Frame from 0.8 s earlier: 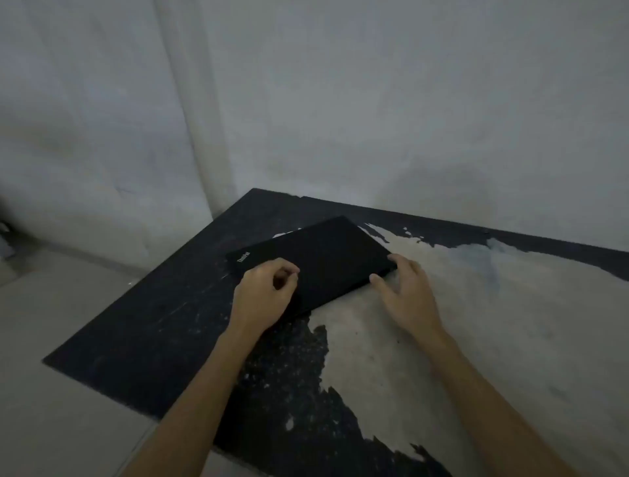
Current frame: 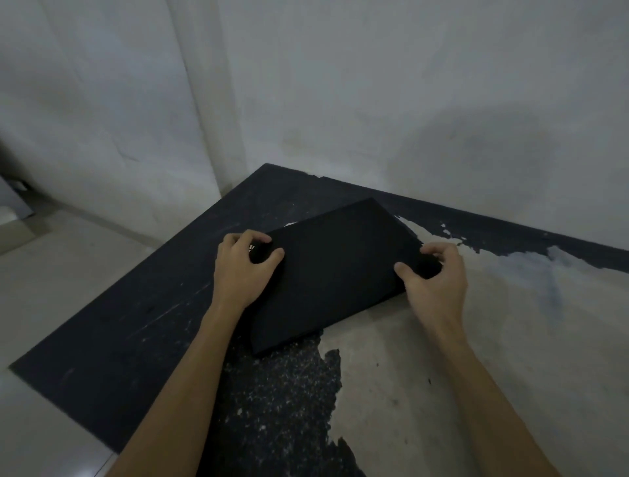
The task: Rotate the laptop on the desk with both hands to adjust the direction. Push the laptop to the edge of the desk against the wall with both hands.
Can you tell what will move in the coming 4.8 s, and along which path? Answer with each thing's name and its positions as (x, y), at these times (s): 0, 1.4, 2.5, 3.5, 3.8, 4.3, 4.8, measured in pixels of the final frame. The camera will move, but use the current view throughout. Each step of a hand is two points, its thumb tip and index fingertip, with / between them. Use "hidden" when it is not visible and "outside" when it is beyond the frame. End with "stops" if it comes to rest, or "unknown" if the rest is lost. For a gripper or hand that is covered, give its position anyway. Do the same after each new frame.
black ThinkPad laptop: (329, 270) (409, 315) (450, 276) (466, 267) (480, 244) (517, 265) (511, 279)
left hand: (281, 249)/(270, 241) (388, 246)/(381, 217) (387, 206)/(374, 189) (392, 190)/(401, 212) (385, 184)/(396, 201) (416, 212)/(430, 227) (435, 240)/(426, 238)
right hand: (397, 263)/(421, 247) (499, 242)/(502, 230) (523, 230)/(524, 225) (532, 219)/(542, 223) (557, 219)/(625, 194) (604, 270)/outside (591, 286)/(600, 286)

